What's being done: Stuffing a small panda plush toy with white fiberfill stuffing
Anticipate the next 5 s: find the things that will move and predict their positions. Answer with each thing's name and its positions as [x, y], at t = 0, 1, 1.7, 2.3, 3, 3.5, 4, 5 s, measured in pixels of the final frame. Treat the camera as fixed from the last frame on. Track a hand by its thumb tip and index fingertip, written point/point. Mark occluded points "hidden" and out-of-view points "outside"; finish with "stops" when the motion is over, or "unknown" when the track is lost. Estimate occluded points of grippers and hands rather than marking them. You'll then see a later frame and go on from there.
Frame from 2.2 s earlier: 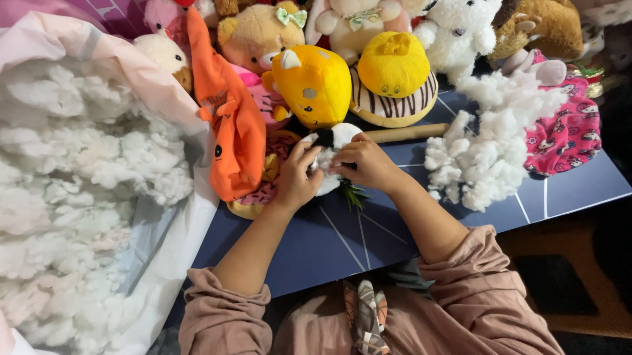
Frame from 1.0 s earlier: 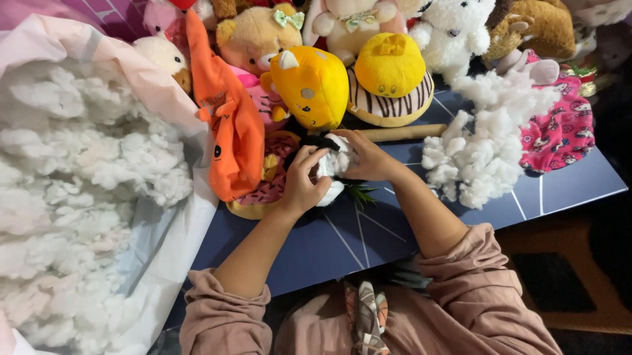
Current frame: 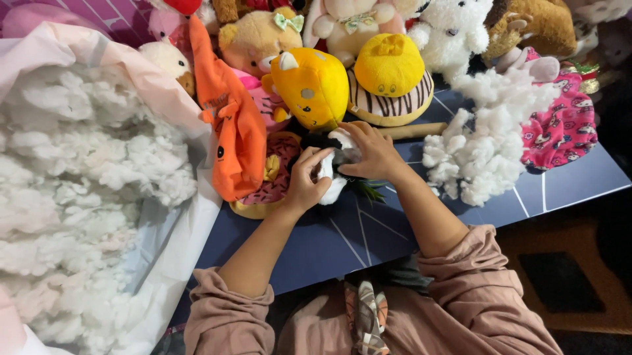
black and white panda plush: [334, 170] [327, 183] [330, 179] [331, 172] [326, 173] [328, 176] [331, 176] [335, 177]
left hand: [323, 180]/[333, 149] [319, 157]/[315, 165] [318, 172]/[316, 159] [308, 173]/[310, 145] [314, 181]/[311, 164] [320, 175]/[317, 166] [325, 172]/[323, 167] [324, 168]/[322, 165]
right hand: [341, 171]/[338, 124] [332, 179]/[324, 126] [341, 173]/[331, 129] [353, 151]/[349, 130] [342, 151]/[334, 144] [340, 170]/[335, 151] [330, 168]/[329, 130] [335, 168]/[335, 140]

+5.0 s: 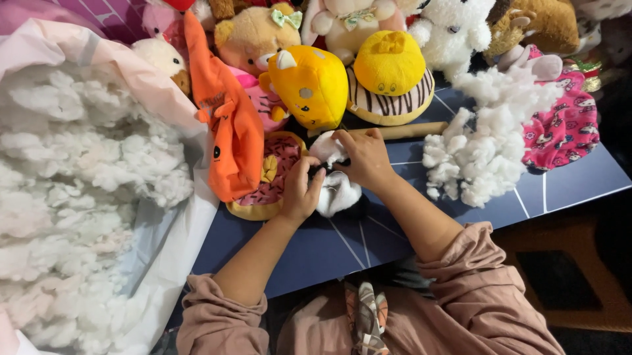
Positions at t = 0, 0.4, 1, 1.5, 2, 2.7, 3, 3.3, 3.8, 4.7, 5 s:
black and white panda plush: [334, 177] [335, 176] [328, 173] [331, 176] [327, 177] [327, 177] [327, 176] [327, 179] [320, 172] stops
left hand: [322, 168]/[320, 165] [317, 163]/[316, 161] [317, 169]/[314, 153] [323, 169]/[328, 164] [305, 153]/[302, 171] [328, 162]/[316, 170] [310, 155]/[312, 158] [325, 159]/[327, 168] [313, 164]/[297, 157] [310, 162]/[304, 159] [303, 153]/[273, 138]
right hand: [334, 168]/[334, 139] [331, 164]/[332, 135] [338, 159]/[334, 143] [342, 158]/[339, 134] [338, 166]/[338, 130] [342, 164]/[332, 123] [333, 170]/[329, 122] [318, 172]/[327, 130] [343, 155]/[325, 145] [346, 163]/[334, 138] [340, 155]/[334, 138]

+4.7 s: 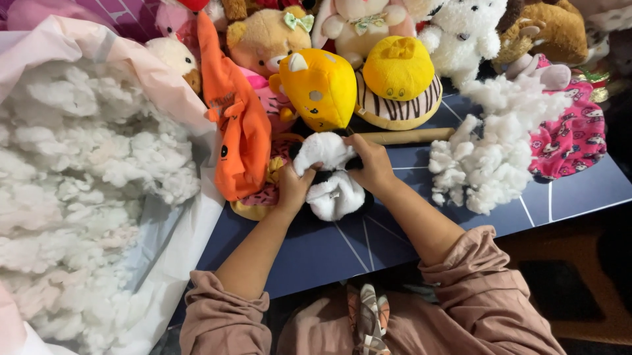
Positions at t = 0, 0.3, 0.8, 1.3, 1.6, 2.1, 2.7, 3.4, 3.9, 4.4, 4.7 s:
left hand: [317, 164]/[311, 161] [312, 155]/[282, 139] [333, 184]/[316, 170] [312, 167]/[319, 169] [317, 166]/[311, 156] [314, 158]/[322, 161] [317, 162]/[317, 151] stops
right hand: [353, 166]/[343, 141] [347, 158]/[343, 141] [334, 166]/[333, 149] [343, 161]/[339, 146] [342, 159]/[340, 143] [327, 174]/[328, 168] [330, 173]/[335, 171] [323, 191]/[334, 180] [352, 151]/[353, 143] [445, 190]/[451, 140] [434, 186]/[421, 164]

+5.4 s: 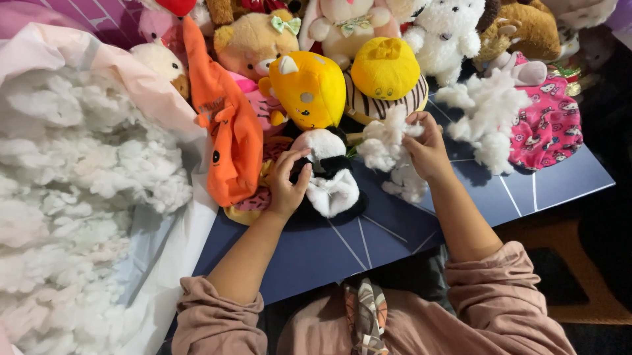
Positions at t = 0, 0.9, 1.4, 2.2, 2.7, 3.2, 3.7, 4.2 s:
large clump of white fiberfill: [393, 153] [409, 171] [414, 165] stops
small tuft of white fiberfill: hidden hidden [380, 167] [360, 118] [319, 169] [323, 171] stops
left hand: [309, 162]/[309, 149] [308, 162]/[309, 150] [309, 162]/[309, 150] [308, 165]/[314, 153] [307, 172]/[308, 164] [307, 172]/[310, 157] [311, 171]/[317, 168] [305, 168]/[312, 168]
right hand: [401, 139]/[409, 121] [371, 191]/[361, 155] [377, 179]/[376, 152] [356, 117]/[359, 96] [320, 172]/[313, 156] [331, 192]/[317, 157] [331, 169]/[322, 162] [335, 194]/[327, 157]

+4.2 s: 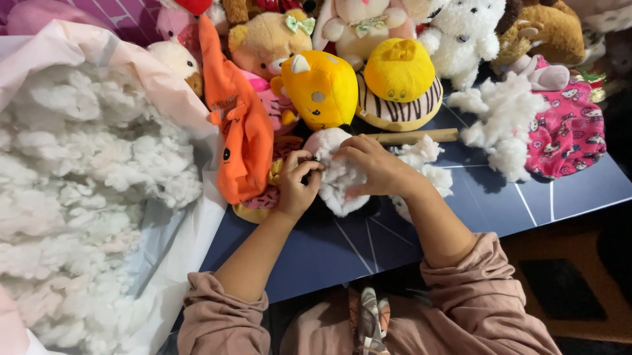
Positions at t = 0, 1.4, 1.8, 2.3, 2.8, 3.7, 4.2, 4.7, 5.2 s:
left hand: [313, 168]/[321, 169] [333, 182]/[303, 138] [322, 176]/[303, 131] [345, 181]/[320, 138] [328, 174]/[302, 133] [323, 175]/[303, 135] stops
right hand: [343, 196]/[336, 158] [339, 175]/[344, 125] [339, 179]/[338, 124] [360, 164]/[351, 123] [345, 163]/[345, 147] [348, 153]/[350, 137] [347, 157]/[340, 140] [348, 148]/[340, 136] [349, 157]/[342, 148]

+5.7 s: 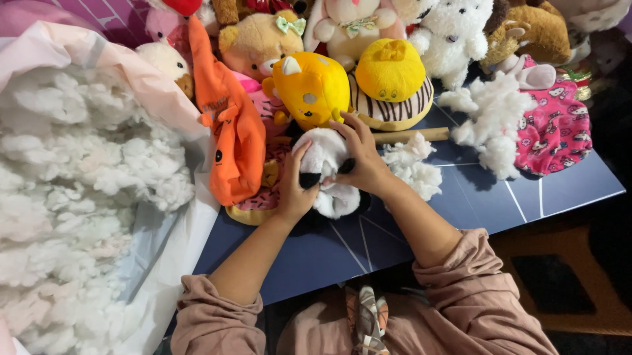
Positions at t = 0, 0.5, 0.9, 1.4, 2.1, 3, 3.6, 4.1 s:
black and white panda plush: [327, 173] [337, 178] [328, 177] [330, 178] [327, 177] [327, 186] [333, 195] [334, 195]
left hand: [317, 178]/[308, 140] [334, 192]/[326, 142] [324, 164]/[297, 127] [325, 189]/[318, 141] [318, 174]/[300, 129] [313, 175]/[310, 139] [324, 196]/[326, 150] [323, 196]/[332, 166]
right hand: [320, 181]/[331, 122] [352, 166]/[338, 133] [333, 179]/[322, 133] [341, 173]/[329, 125] [329, 181]/[322, 124] [330, 186]/[317, 142] [340, 177]/[334, 158] [330, 178]/[323, 156]

